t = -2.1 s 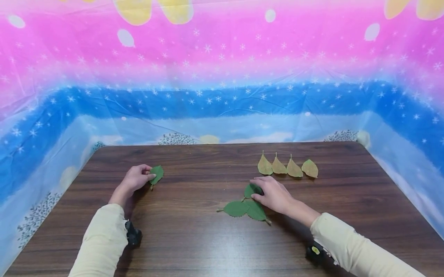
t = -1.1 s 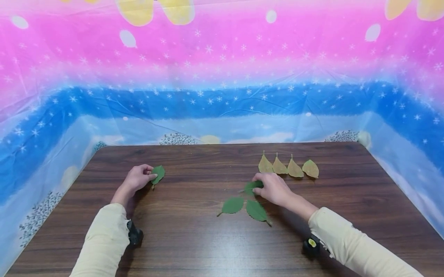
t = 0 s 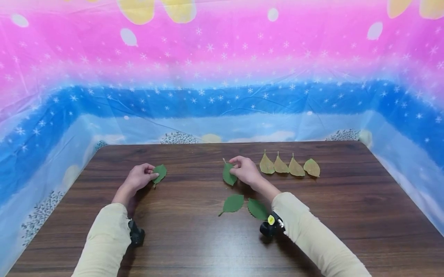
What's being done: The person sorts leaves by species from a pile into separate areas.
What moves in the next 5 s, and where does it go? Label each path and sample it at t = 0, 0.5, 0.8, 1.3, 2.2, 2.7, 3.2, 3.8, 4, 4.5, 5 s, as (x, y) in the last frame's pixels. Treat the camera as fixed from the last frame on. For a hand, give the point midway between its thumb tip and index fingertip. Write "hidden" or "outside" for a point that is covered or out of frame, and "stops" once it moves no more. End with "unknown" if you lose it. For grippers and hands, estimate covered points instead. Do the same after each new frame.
green leaf: (229, 174) (208, 171) (194, 172) (178, 173) (173, 174) stops
left hand: (156, 171) (156, 171) (157, 171) (157, 171) (158, 171) (158, 171) (156, 169) (156, 168) (156, 167) (175, 167) (204, 178)
right hand: (225, 165) (207, 165) (196, 167) (181, 169) (178, 169) (178, 168) (179, 166) (188, 163) (196, 168) (231, 189) (251, 208)

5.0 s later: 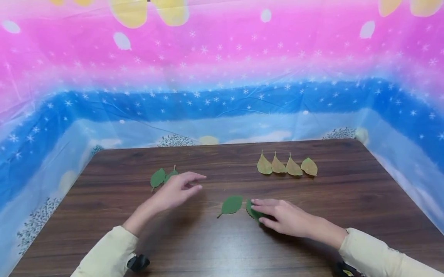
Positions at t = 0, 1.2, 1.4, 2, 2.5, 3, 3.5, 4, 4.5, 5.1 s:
green leaf: (232, 205) (232, 205) (233, 204) (232, 204) (231, 204) (231, 205) (229, 203) (229, 200) (226, 197) (214, 192)
left hand: (201, 181) (231, 199) (230, 200) (231, 198) (230, 199) (228, 200) (226, 200) (228, 197) (225, 191) (210, 184)

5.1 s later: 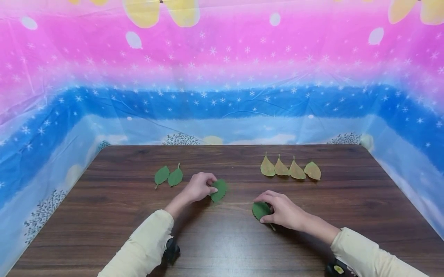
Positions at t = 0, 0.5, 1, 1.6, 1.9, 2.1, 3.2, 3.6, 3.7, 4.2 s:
green leaf: (219, 190) (195, 176) (190, 173) (190, 174) (190, 174) (190, 174) (190, 178) (190, 178) (191, 178) hidden
green leaf: (262, 212) (262, 211) (262, 213) (263, 214) (262, 205) (259, 198) (211, 176) (202, 176) (202, 176) hidden
left hand: (213, 184) (190, 171) (185, 169) (184, 171) stops
right hand: (251, 208) (252, 208) (251, 208) (252, 204) (250, 194) (250, 187) (212, 170) (203, 170) (202, 170) unknown

